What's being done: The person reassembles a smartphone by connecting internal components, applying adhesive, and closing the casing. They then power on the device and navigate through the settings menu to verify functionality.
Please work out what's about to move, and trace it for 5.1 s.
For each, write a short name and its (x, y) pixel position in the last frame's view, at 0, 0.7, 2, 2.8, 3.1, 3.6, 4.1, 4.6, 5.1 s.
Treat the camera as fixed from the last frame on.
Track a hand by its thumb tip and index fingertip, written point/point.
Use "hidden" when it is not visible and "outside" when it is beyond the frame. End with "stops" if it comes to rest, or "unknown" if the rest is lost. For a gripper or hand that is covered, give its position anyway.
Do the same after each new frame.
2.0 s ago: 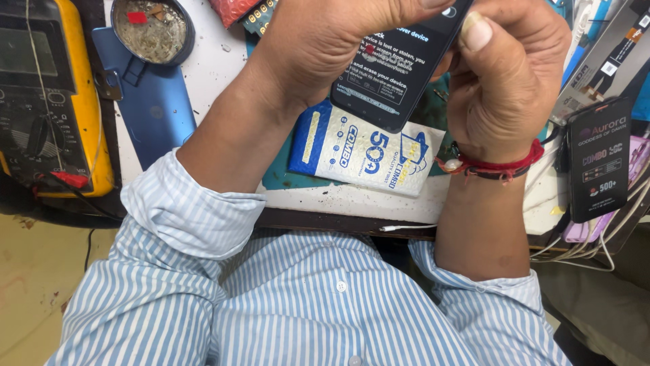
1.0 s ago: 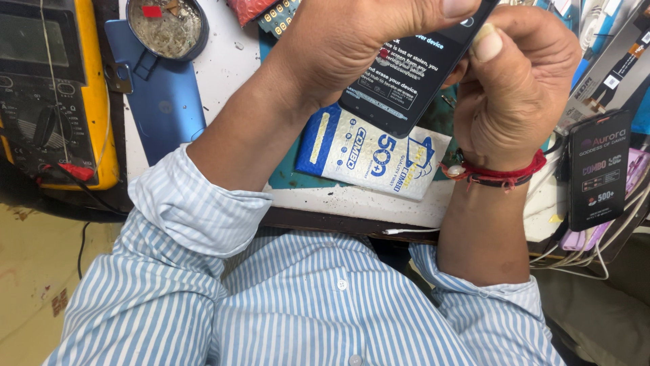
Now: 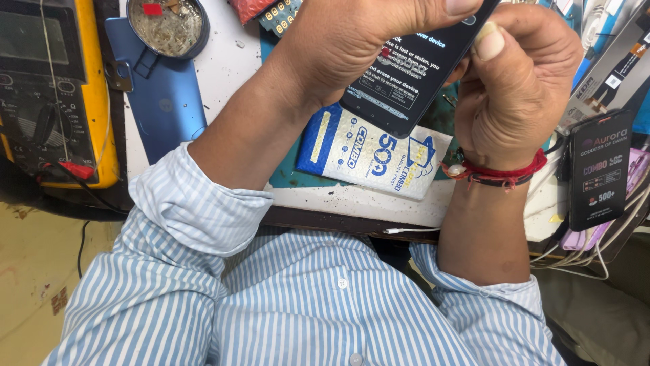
black smartphone with lit screen: (418, 58) (419, 59) (410, 35) (389, 37) (390, 34) (393, 38) (387, 40) (384, 39) (388, 51)
left hand: (457, 0)/(460, 19) (454, 1)/(459, 19) outside outside outside outside outside outside outside
right hand: (492, 38)/(476, 43) (491, 37)/(476, 45) (484, 31)/(455, 30) (465, 43)/(438, 58) (517, 36)/(451, 48) (532, 24)/(461, 47) (467, 38)/(446, 57) (463, 36)/(442, 57) (460, 62)/(476, 39)

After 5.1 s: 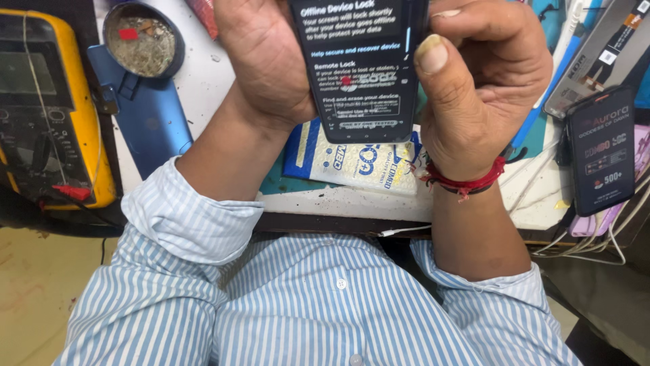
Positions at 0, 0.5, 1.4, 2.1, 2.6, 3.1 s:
black smartphone with lit screen: (362, 51) (356, 51) (373, 52) (375, 48) (373, 55) (376, 55)
left hand: outside/(333, 2) outside/(314, 6) outside/(360, 0) outside outside/(371, 6) outside/(380, 4)
right hand: (433, 55)/(448, 30) (424, 45)/(431, 31) (443, 38)/(447, 27) (450, 24)/(445, 21) (441, 27)/(436, 25) (453, 21)/(447, 30)

